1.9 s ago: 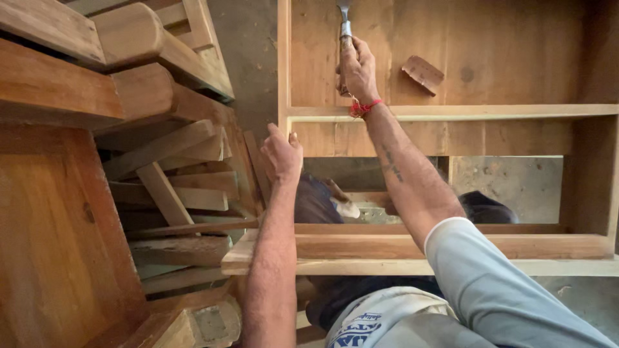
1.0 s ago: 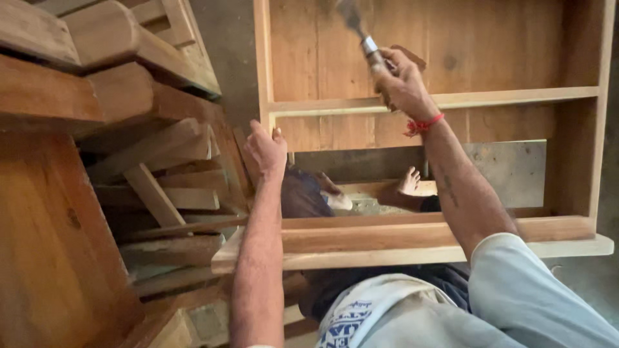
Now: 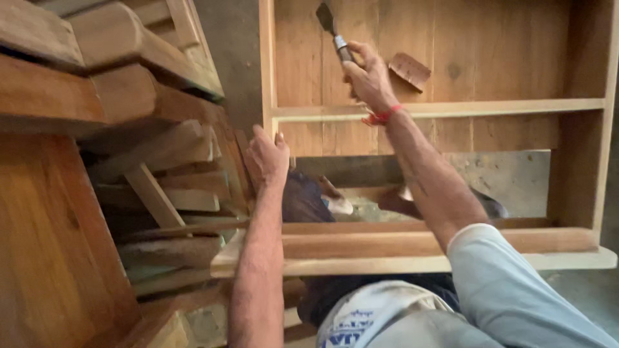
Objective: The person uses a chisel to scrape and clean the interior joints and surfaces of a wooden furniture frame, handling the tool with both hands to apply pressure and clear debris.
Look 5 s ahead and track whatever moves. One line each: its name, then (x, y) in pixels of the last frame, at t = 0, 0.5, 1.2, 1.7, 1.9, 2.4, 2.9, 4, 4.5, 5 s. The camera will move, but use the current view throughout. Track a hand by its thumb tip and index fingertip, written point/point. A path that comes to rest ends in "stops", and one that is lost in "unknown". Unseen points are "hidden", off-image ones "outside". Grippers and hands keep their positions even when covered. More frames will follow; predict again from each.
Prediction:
wood-handled chisel: (341, 46) (362, 58) (349, 31) (351, 38) (350, 36) (350, 47) (359, 39) (354, 26) (349, 41) (384, 38)
right hand: (349, 67)/(352, 44) (366, 82)/(368, 66) (355, 40)/(352, 33) (363, 50)/(360, 41) (360, 45)/(360, 41) (360, 60)/(355, 50) (369, 55)/(370, 47) (359, 41)/(355, 28) (365, 56)/(356, 49) (393, 50)/(381, 34)

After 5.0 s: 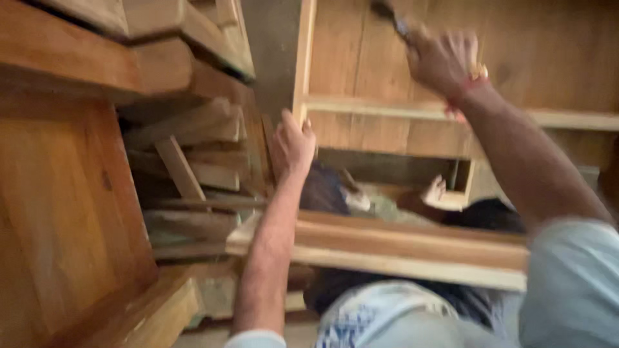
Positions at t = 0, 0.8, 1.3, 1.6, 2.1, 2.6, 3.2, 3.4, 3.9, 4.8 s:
wood-handled chisel: (402, 29) (432, 53) (441, 31) (442, 37) (461, 54) (539, 183) (585, 230) (596, 221) (581, 217) (587, 220)
left hand: (305, 125)/(291, 122) (297, 124)/(282, 121) (296, 124)/(278, 113) (296, 126)/(279, 118) (296, 127)/(283, 125) (298, 125)/(282, 123) (300, 186)/(271, 169) (299, 195)/(270, 179) (300, 217)/(281, 212) (306, 218)/(289, 217)
right hand: (411, 42)/(400, 25) (438, 79)/(437, 58) (428, 53)/(443, 34) (421, 67)/(441, 40) (463, 77)/(487, 54) (518, 219)/(543, 203) (554, 257)/(573, 258) (557, 245)/(578, 251) (549, 244)/(570, 248) (554, 247)/(575, 252)

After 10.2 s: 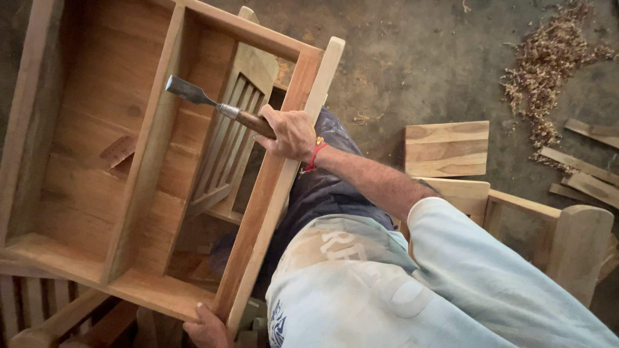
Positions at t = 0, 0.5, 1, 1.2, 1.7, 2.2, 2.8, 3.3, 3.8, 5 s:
left hand: (200, 303)/(199, 319) (200, 305)/(198, 320) (200, 306)/(199, 320) (200, 305)/(200, 320) (200, 305)/(199, 319) (199, 305)/(199, 321) (185, 327)/(195, 330) (220, 239)/(224, 239) unknown

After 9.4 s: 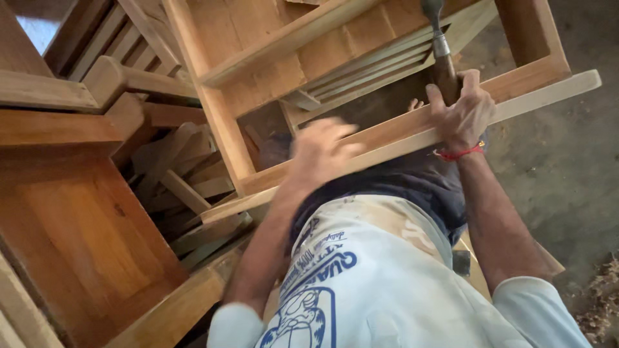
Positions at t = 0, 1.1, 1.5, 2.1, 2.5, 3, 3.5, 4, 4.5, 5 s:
wood-handled chisel: (440, 46) (440, 43) (443, 42) (444, 42) (446, 35) (461, 128) (603, 272) outside outside outside
left hand: (359, 148)/(350, 130) (287, 137)/(283, 140) (285, 137)/(283, 140) (284, 138)/(282, 141) (290, 140)/(286, 145) (315, 169)/(305, 176) (393, 141)/(369, 138) (566, 80)/(515, 75) (594, 57)/(546, 70) (579, 36)/(540, 70)
right hand: (430, 88)/(456, 80) (430, 79)/(453, 72) (431, 78)/(455, 65) (432, 77)/(454, 66) (437, 75)/(458, 67) (465, 171)/(485, 156) (580, 264)/(569, 276) outside outside outside

